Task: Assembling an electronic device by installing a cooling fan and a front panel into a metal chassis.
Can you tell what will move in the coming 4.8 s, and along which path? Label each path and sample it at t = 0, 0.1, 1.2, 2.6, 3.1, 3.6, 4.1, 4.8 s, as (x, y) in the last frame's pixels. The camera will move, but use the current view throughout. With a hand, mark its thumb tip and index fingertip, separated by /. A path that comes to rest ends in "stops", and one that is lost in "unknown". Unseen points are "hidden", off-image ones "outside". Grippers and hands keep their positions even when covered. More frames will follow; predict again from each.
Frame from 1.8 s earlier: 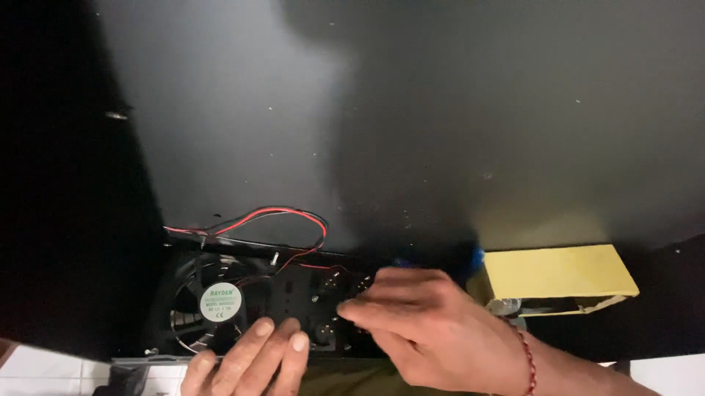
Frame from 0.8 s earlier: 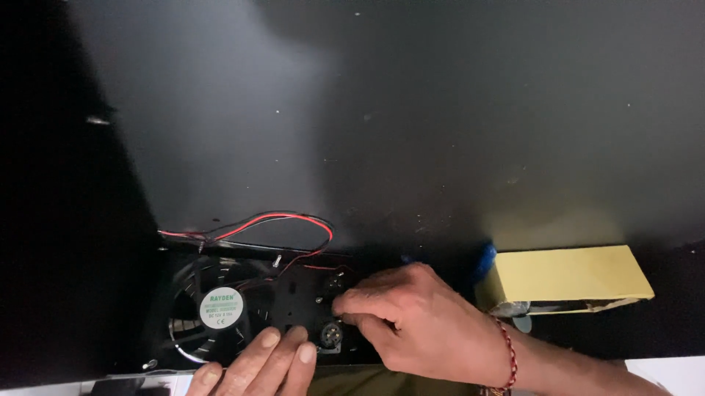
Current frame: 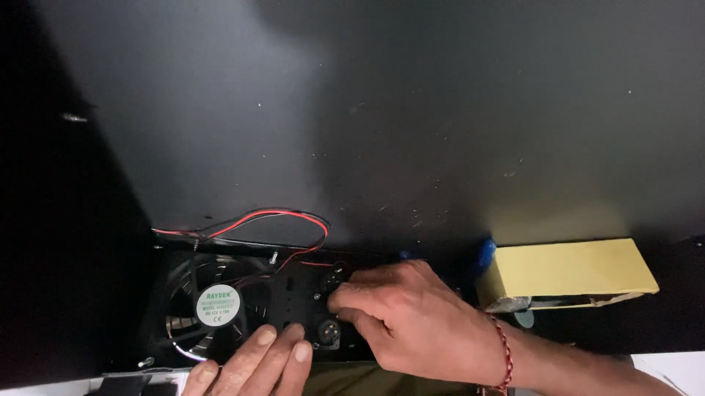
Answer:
left hand: (298, 368)/(303, 345) (299, 368)/(303, 345) (301, 370)/(304, 346) (298, 379)/(303, 349) (299, 377)/(304, 350) (301, 376)/(304, 350) (299, 388)/(309, 365) (295, 389)/(306, 364)
right hand: (362, 306)/(345, 320) (361, 305)/(344, 320) (370, 321)/(356, 327) (364, 320)/(350, 327) (367, 320)/(356, 324) (365, 320)/(367, 324) (365, 308)/(366, 318) (363, 315)/(355, 321)

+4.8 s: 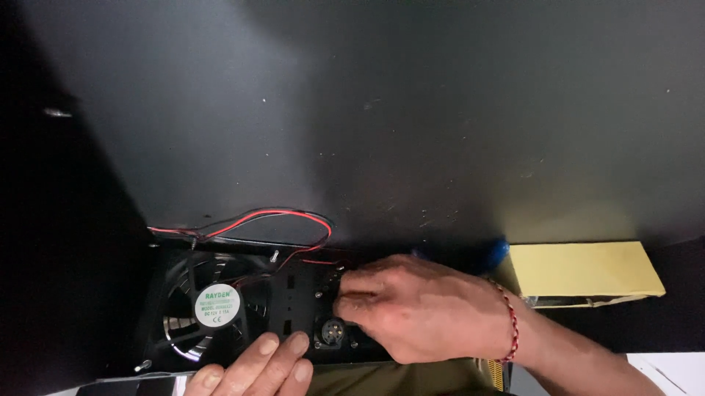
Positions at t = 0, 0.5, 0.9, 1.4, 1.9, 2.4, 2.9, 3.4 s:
right hand: (367, 313)/(358, 318) (361, 312)/(354, 323) (363, 314)/(355, 322) (360, 313)/(369, 326) (360, 312)/(378, 325) (364, 312)/(381, 322) (362, 311)/(378, 324) (361, 312)/(375, 327)

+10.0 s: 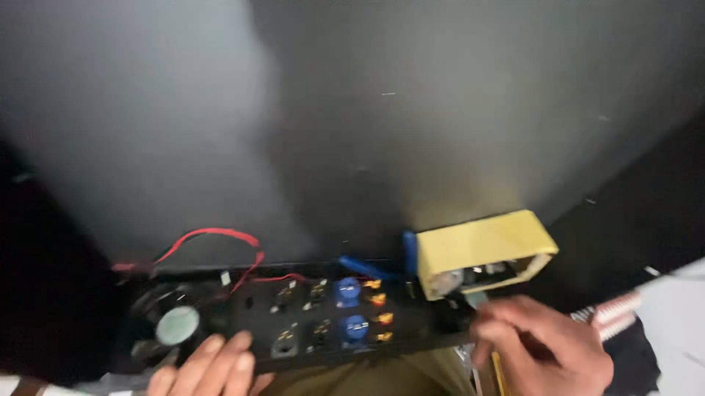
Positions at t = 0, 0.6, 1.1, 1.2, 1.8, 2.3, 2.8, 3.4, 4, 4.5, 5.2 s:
small silver nut: (391, 286) (266, 301) hidden hidden hidden hidden hidden hidden hidden hidden hidden
right hand: (471, 304)/(474, 297) (278, 301)/(260, 306) (289, 299)/(274, 313) (290, 300)/(277, 314) (292, 296)/(281, 302) (301, 300)/(293, 313) (315, 305)/(300, 318) (310, 307)/(306, 316) (304, 305)/(313, 313) (296, 302)/(317, 311) (296, 306)/(311, 315)

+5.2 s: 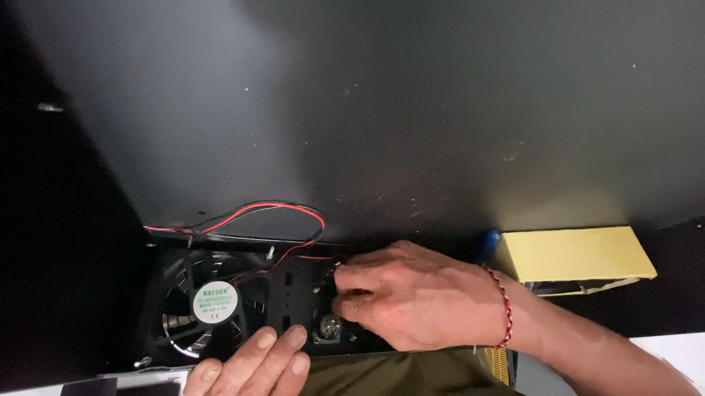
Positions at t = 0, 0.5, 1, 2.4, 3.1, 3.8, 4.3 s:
right hand: (354, 302)/(369, 313) (361, 299)/(390, 316) (347, 319)/(374, 321) unknown

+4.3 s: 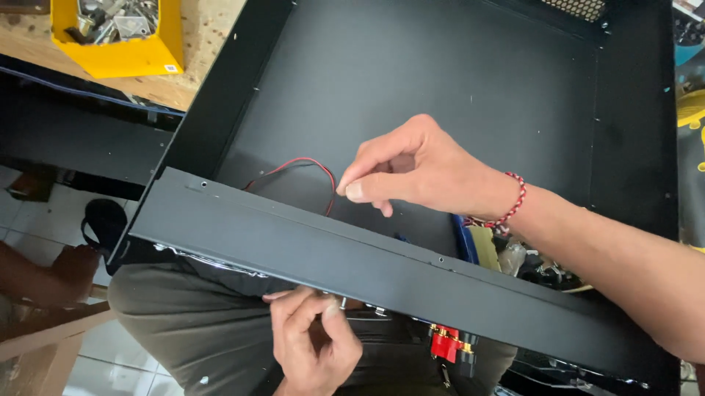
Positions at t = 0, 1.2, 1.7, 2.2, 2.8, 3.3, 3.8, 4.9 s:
small silver nut: (343, 192) (366, 308) (354, 307) (372, 319) (389, 319) (386, 298) (392, 295) hidden
small silver screw: (343, 303) (349, 290) (343, 297) (357, 299) (368, 292) (371, 285) (378, 283) hidden
left hand: (318, 301)/(328, 303) (334, 278)/(353, 269) (333, 289)/(351, 269) (347, 285)/(370, 266) (355, 277)/(368, 254) (355, 270)/(373, 256) (354, 268)/(375, 265) (53, 2)/(54, 20)
right hand: (349, 198)/(340, 200) (382, 286)/(352, 295) (352, 287)/(338, 295) (372, 300)/(371, 306) (388, 300)/(400, 306) (421, 283)/(406, 285) (419, 275)/(403, 271) (399, 237)/(424, 235)

